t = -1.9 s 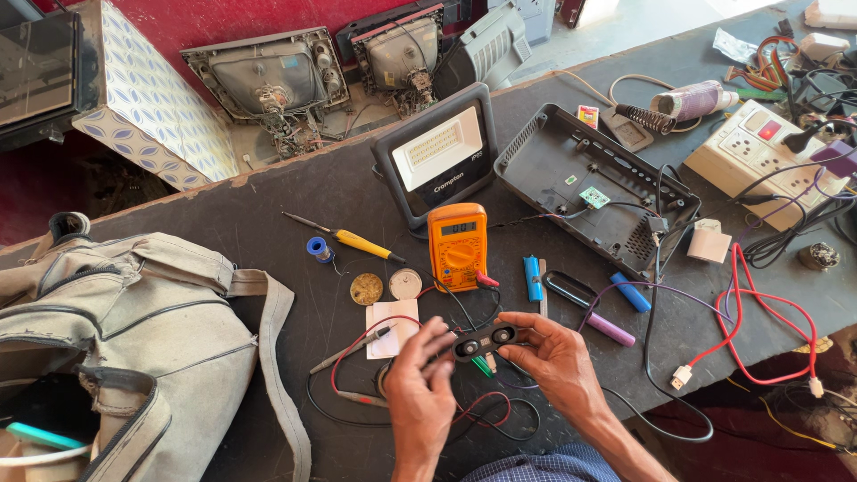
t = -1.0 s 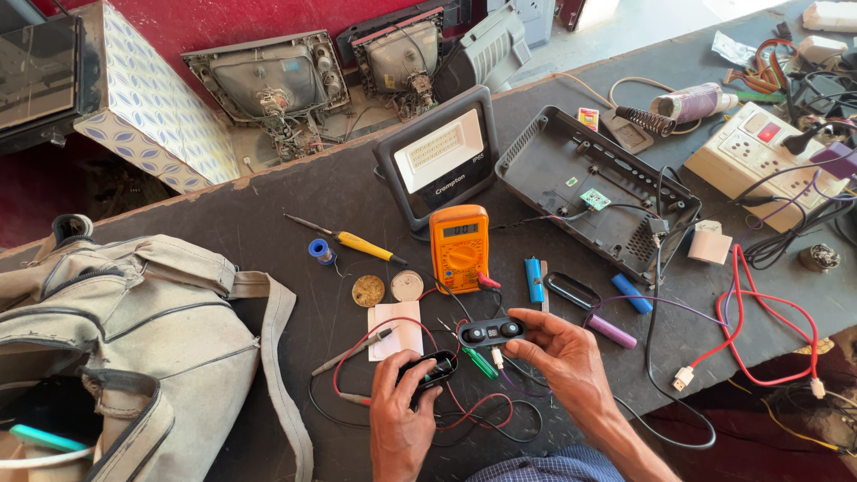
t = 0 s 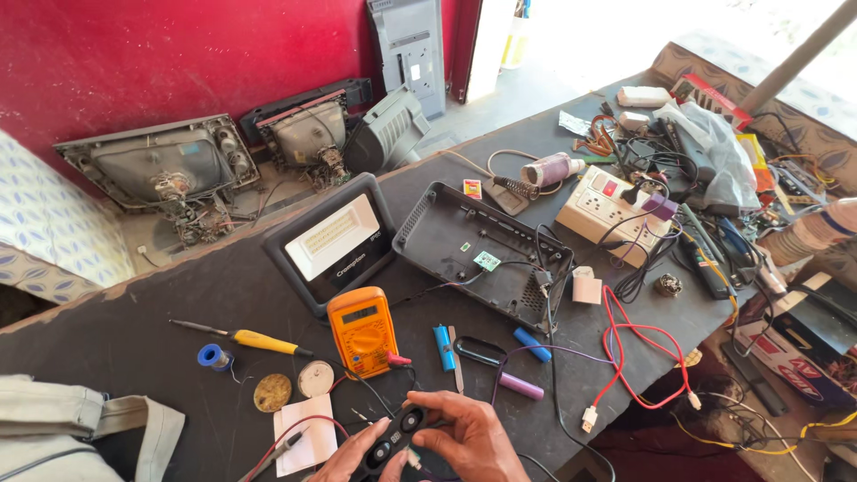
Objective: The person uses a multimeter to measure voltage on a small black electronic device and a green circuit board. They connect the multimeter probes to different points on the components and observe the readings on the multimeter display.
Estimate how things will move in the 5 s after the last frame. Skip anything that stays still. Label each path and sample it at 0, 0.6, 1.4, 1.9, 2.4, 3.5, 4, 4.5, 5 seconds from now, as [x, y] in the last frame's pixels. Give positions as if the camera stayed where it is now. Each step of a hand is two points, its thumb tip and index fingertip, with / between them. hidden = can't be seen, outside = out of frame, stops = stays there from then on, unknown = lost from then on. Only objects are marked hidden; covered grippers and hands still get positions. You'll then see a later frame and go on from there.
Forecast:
left hand: [398, 452]/[381, 419] [403, 455]/[379, 413] [403, 458]/[378, 414] [398, 458]/[375, 413] [396, 458]/[373, 413] [392, 462]/[367, 410] [392, 458]/[368, 413] [392, 478]/[385, 422] [421, 464]/[408, 420]

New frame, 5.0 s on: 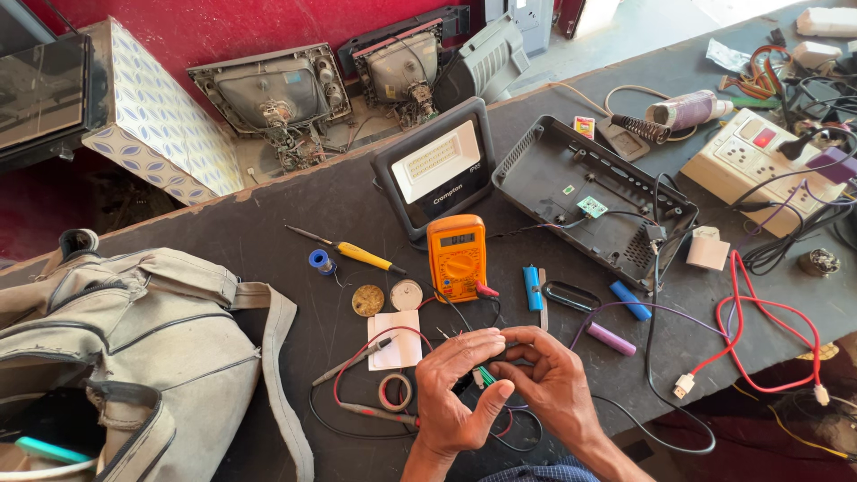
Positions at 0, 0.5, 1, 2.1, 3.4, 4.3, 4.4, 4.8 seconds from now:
black earbud charging tray with two earbuds: [486, 351] [485, 352] [488, 334] [510, 323] [497, 331] [495, 335] stops
black earbud case shell: [466, 388] [466, 388] [445, 387] [446, 396] [445, 380] stops
left hand: [514, 384]/[500, 343] [501, 381]/[486, 334] [443, 387]/[425, 328] [457, 394]/[445, 360] [452, 362]/[439, 344] [458, 386]/[445, 340] stops
right hand: [498, 369]/[497, 338] [496, 367]/[497, 335] [514, 345]/[514, 322] [538, 335]/[538, 308] [521, 347]/[527, 315] [516, 348]/[521, 318] stops

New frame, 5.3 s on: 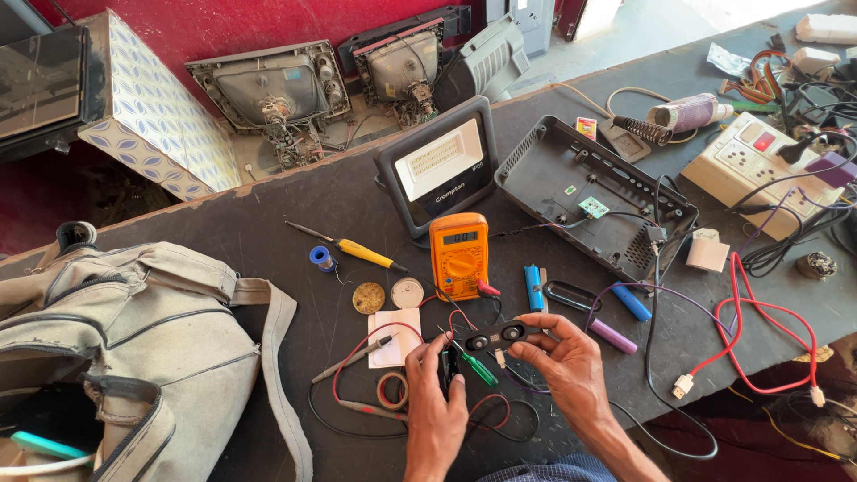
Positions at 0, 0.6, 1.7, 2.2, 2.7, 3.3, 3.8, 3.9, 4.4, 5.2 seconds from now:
black earbud case shell: [449, 375] hidden hidden hidden hidden hidden hidden hidden [440, 356] [440, 356]
left hand: [459, 377]/[444, 335] [489, 372]/[461, 325] [492, 359]/[480, 319] [494, 360]/[481, 321] [497, 363]/[484, 323] [489, 360]/[478, 327] [493, 364]/[482, 328] [493, 362]/[485, 327] [497, 360]/[493, 324] [500, 359]/[496, 317]
right hand: [517, 347]/[521, 320] [514, 351]/[517, 324] [520, 349]/[518, 323] [512, 354]/[517, 304] [511, 360]/[507, 319] [503, 368]/[504, 357] [505, 364]/[504, 356] [506, 363]/[503, 355] [509, 366]/[512, 354] [518, 357]/[523, 340]

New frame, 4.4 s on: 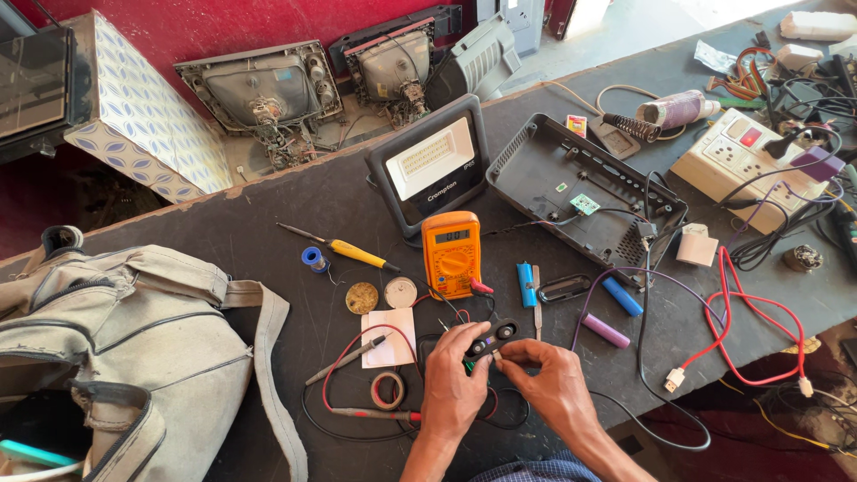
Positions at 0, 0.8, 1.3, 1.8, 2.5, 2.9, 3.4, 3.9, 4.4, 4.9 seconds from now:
black earbud charging tray with two earbuds: [490, 340] [493, 338] [496, 340] [490, 332] [497, 335] [500, 335] [501, 335] [502, 333] stops
left hand: [490, 357]/[485, 322] [492, 356]/[487, 315] [495, 357]/[489, 314] [493, 350]/[480, 316] [498, 351]/[488, 322] [493, 359]/[491, 315] [493, 362]/[492, 312] [468, 384]/[428, 321] [441, 374]/[409, 329] [444, 392]/[431, 346]
right hand: [502, 363]/[504, 351] [510, 354]/[515, 337] [513, 349]/[514, 316] [507, 362]/[512, 343] [510, 361]/[512, 349] [509, 363]/[515, 347] [513, 361]/[516, 346] [501, 366]/[502, 347] [468, 378]/[446, 351] [469, 362]/[458, 340]

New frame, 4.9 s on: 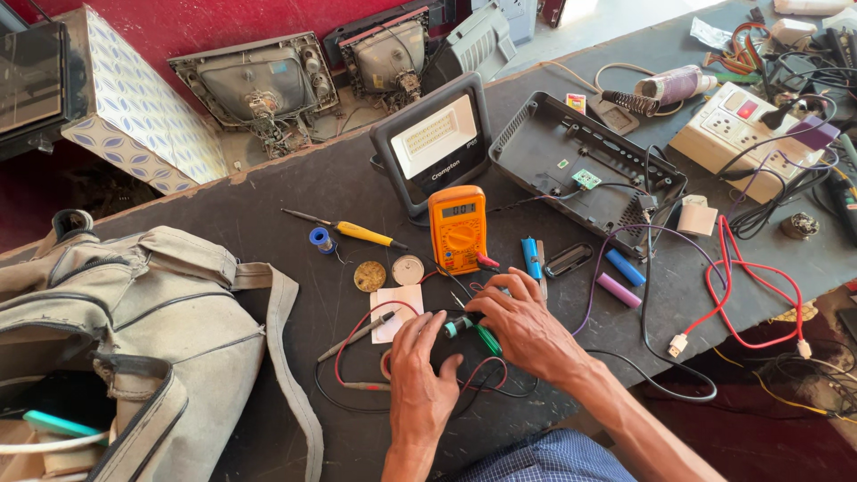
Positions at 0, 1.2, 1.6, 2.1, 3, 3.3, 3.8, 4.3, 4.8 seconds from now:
small teal and black battery: [459, 324] [454, 337] [451, 334] [451, 334] [451, 334] [451, 334] [434, 315] [440, 299] [443, 302]
red-tipped multimeter probe: [368, 386] [368, 386] [403, 400] [424, 424] [520, 368] [477, 331] [454, 314] [482, 295] [487, 297]
black-tipped multimeter probe: [356, 336] [356, 336] [356, 336] [356, 336] [353, 332] [354, 348] [372, 361] [361, 337] [362, 348]
left hand: [456, 360]/[442, 315] [371, 354]/[367, 335] [380, 403]/[379, 379] [407, 438]/[406, 421] [348, 341]/[348, 326] [349, 356]/[344, 322] [361, 355]/[382, 333] [377, 335]/[382, 309] [387, 329]/[391, 317]
right hand: [480, 330]/[469, 309] [476, 339]/[458, 308] [475, 370]/[465, 348] [428, 436]/[415, 403] [502, 361]/[493, 342] [475, 340]/[462, 319] [460, 336]/[449, 321] [467, 319]/[473, 309] [465, 323]/[478, 308]

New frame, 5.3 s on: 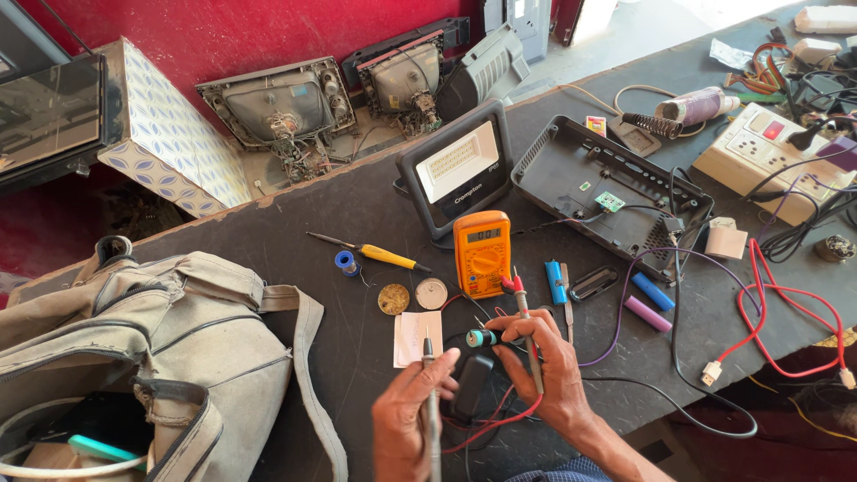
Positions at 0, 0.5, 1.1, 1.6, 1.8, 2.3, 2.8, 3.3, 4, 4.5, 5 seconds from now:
small teal and black battery: [482, 337] [485, 336] [461, 363] [460, 363] [459, 366] [461, 370] [463, 370] [464, 366] [474, 353] [470, 357] [464, 357]
red-tipped multimeter probe: [528, 333] [529, 334] [491, 359] [492, 354] [488, 356] [483, 362] [482, 362] [484, 359] [510, 348] [502, 351] [498, 354]
black-tipped multimeter probe: [431, 395] [391, 400] [355, 401] [361, 448] [361, 448] [366, 463] [371, 461] [396, 451] [460, 425] stops
left hand: [440, 383]/[444, 345] [385, 405]/[385, 335] [375, 387]/[395, 363] [429, 451]/[421, 466] [424, 459]/[413, 464] [385, 463]/[376, 456] [363, 467]/[356, 443] [403, 399]/[414, 390] [443, 370]/[460, 346] [444, 364]/[466, 344] [436, 363]/[456, 348]
right hand: [496, 351]/[509, 336] [498, 348]/[507, 337] [476, 372]/[474, 365] [477, 369]/[477, 362] [477, 375]/[475, 365] [483, 383]/[474, 368] [482, 387]/[472, 371] [479, 381]/[475, 368] [491, 363]/[493, 351] [491, 377]/[488, 357] [484, 372]/[480, 353]

